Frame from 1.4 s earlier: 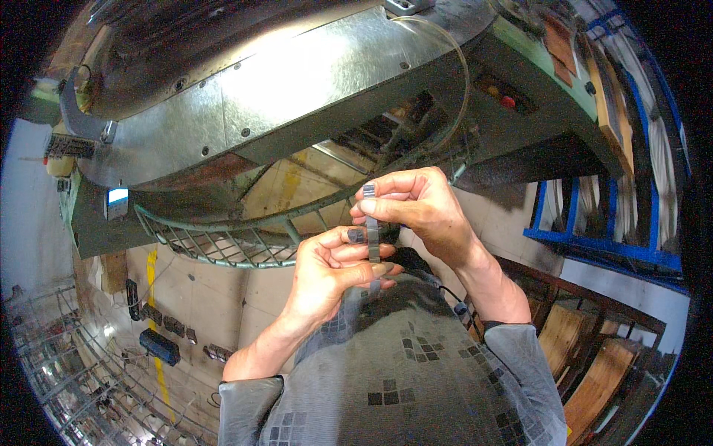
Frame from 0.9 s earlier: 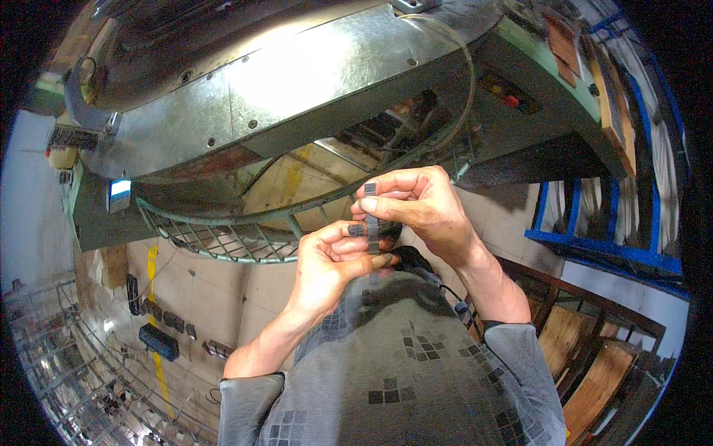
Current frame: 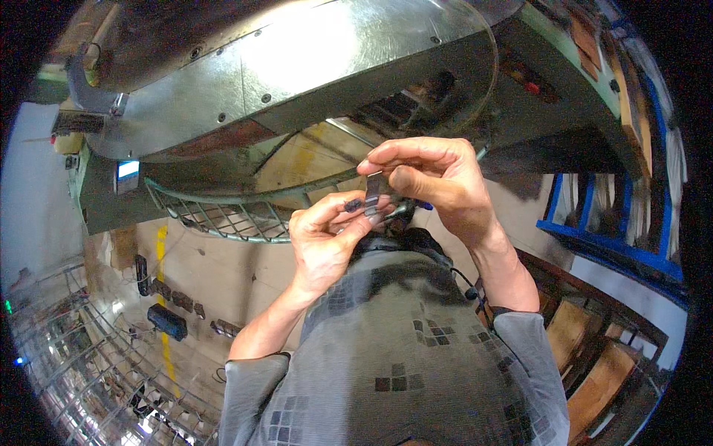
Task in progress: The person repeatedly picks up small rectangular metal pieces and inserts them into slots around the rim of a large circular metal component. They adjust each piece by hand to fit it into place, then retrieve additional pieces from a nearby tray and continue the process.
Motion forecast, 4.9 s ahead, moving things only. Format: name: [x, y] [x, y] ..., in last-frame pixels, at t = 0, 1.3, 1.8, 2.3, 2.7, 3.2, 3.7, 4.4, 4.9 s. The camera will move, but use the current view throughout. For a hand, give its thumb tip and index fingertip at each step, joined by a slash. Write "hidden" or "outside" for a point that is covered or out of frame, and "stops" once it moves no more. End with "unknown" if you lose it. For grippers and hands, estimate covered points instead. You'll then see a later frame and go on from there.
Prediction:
bunch of thin flat metal pieces: [372, 195] outside outside stops
left hand: [373, 216]/[373, 193] outside outside outside stops
right hand: [387, 176]/[372, 162] outside outside outside outside outside stops

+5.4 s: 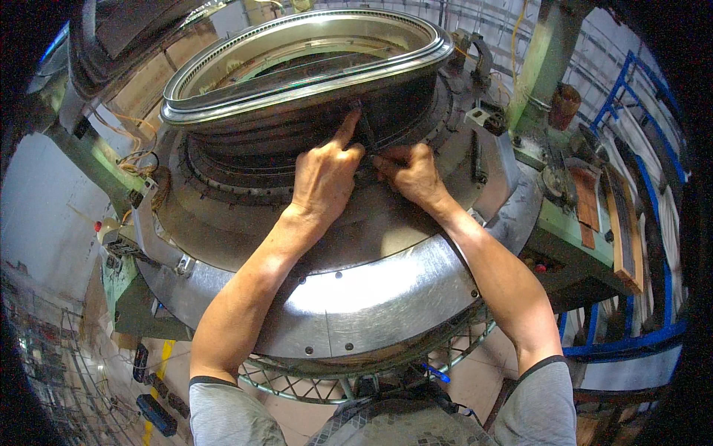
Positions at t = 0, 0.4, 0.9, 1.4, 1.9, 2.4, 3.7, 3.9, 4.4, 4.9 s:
bunch of thin flat metal pieces: [367, 128] [366, 128] [367, 128] [368, 128] [368, 129] [368, 129] hidden hidden [325, 125] [359, 129]
left hand: [341, 162]/[349, 159] [344, 159]/[350, 159] [339, 161]/[351, 158] [340, 162]/[352, 157] [342, 158]/[353, 156] [340, 160]/[353, 156] [324, 137]/[351, 107] [325, 143]/[347, 124] [338, 140]/[335, 132] [365, 138]/[363, 128]
right hand: [375, 158]/[378, 162] [374, 159]/[378, 164] [375, 158]/[378, 165] [375, 157]/[379, 164] [376, 157]/[379, 162] [376, 159]/[379, 161] [356, 124]/[374, 121] [357, 118]/[351, 115] [361, 121]/[351, 121] [373, 167]/[380, 174]

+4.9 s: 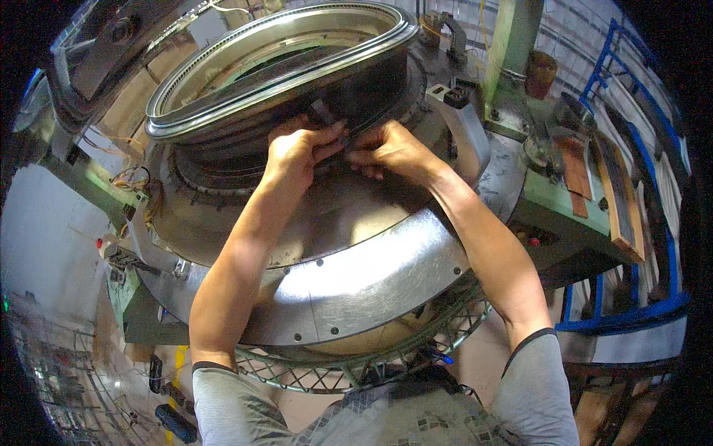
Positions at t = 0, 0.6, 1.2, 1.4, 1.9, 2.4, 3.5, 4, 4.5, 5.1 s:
bunch of thin flat metal pieces: [329, 120] [334, 119] [345, 120] [353, 123] [341, 112] stops
left hand: [334, 128]/[333, 119] [331, 126]/[332, 117] [340, 129]/[340, 116] [342, 127]/[348, 117] [324, 145]/[336, 136] [330, 140]/[334, 139] [330, 143]/[333, 142] [330, 142]/[334, 139] [329, 142]/[333, 138] [328, 144]/[335, 131]
right hand: [346, 156]/[354, 162] [353, 154]/[355, 159] [358, 140]/[361, 144] [356, 140]/[361, 146] [353, 139]/[360, 147] [353, 137]/[359, 144] [355, 137]/[359, 141] [355, 138]/[361, 144] [357, 136]/[361, 141] [359, 137]/[361, 136]

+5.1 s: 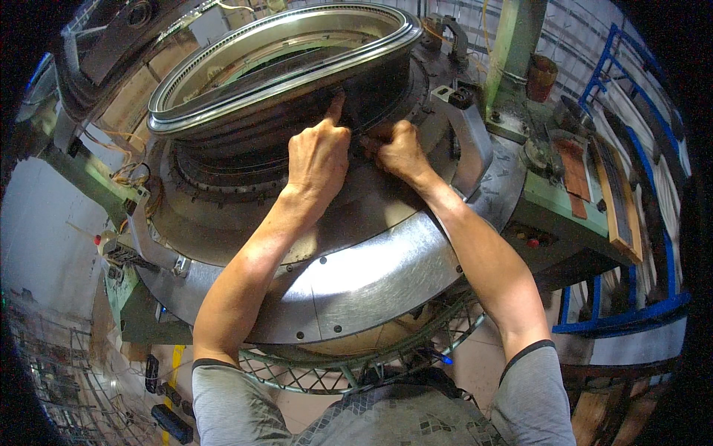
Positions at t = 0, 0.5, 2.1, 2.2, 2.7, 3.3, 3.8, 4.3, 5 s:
left hand: [332, 143]/[339, 130] [333, 142]/[337, 125] [320, 149]/[325, 143] [321, 149]/[325, 143] [319, 144]/[322, 138] [309, 127]/[311, 130] [306, 134]/[304, 138] [310, 134]/[311, 136] [350, 119]/[349, 111]
right hand: [362, 136]/[364, 136] [361, 135]/[365, 139] [364, 145]/[374, 148] [364, 146]/[374, 148] [366, 143]/[371, 145] [345, 120]/[352, 121] [337, 109]/[341, 102] [350, 103]/[340, 101] [367, 149]/[365, 151]

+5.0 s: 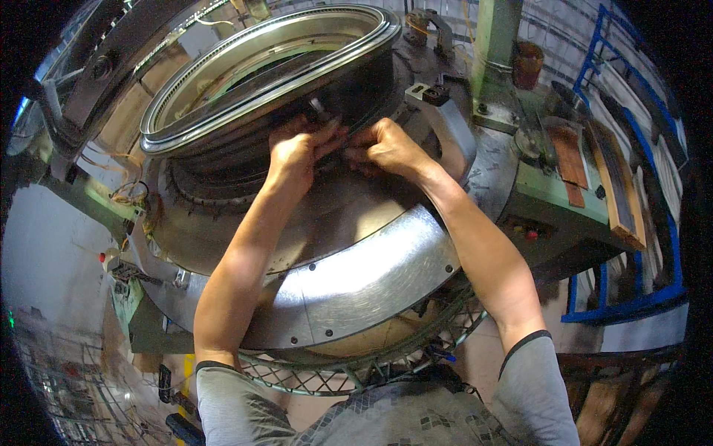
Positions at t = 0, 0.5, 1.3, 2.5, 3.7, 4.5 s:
bunch of thin flat metal pieces: [324, 117] [338, 112] [338, 115] stops
left hand: [332, 125]/[331, 117] [333, 156]/[342, 133] [332, 157]/[342, 134] [333, 155]/[343, 133] [335, 157]/[340, 137] [331, 152]/[335, 137]
right hand: [352, 153]/[351, 155] [369, 139]/[362, 132] [374, 142]/[375, 139] stops

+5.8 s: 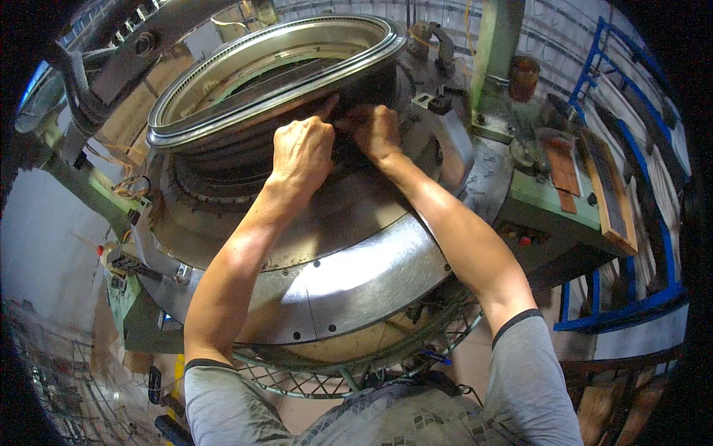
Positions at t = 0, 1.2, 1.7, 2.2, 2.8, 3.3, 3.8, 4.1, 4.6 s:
left hand: [316, 149]/[315, 144] [326, 153]/[343, 124] [216, 192]/[237, 164] [380, 205]/[383, 195] [531, 250]/[522, 238] [525, 239]/[518, 236] [601, 247]/[599, 221] [619, 235]/[617, 206] [617, 237]/[613, 208]
right hand: [340, 119]/[346, 119] [359, 133]/[354, 125] [539, 300]/[535, 294] [512, 309]/[511, 308] [621, 273]/[618, 272] [623, 215]/[623, 213] [618, 217]/[617, 215] [615, 214]/[615, 214] [613, 222]/[614, 216]

